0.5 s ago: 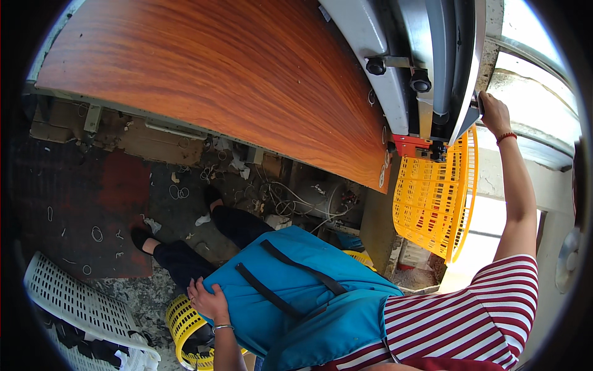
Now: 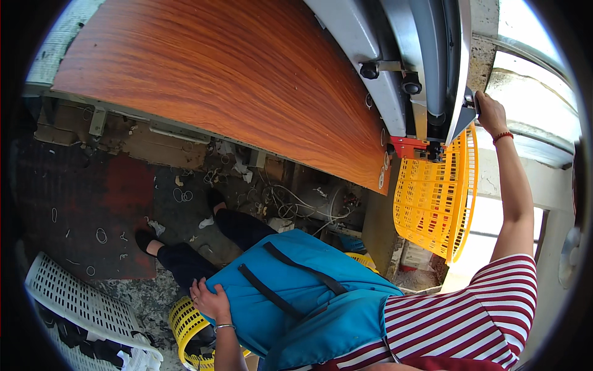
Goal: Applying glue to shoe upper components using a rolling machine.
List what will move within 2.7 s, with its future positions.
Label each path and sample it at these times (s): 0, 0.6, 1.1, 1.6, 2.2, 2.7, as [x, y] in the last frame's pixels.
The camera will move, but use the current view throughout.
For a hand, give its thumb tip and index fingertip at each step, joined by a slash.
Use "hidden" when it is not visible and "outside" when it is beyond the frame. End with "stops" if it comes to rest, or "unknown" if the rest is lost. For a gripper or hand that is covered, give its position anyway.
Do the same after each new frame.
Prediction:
black star-shaped adjustment knob: [477, 106] [478, 105] [479, 105] [480, 104] [501, 114] [501, 114]
right hand: [482, 106]/[480, 100] [478, 118]/[479, 106] [479, 123]/[480, 108] [483, 122]/[481, 110] unknown

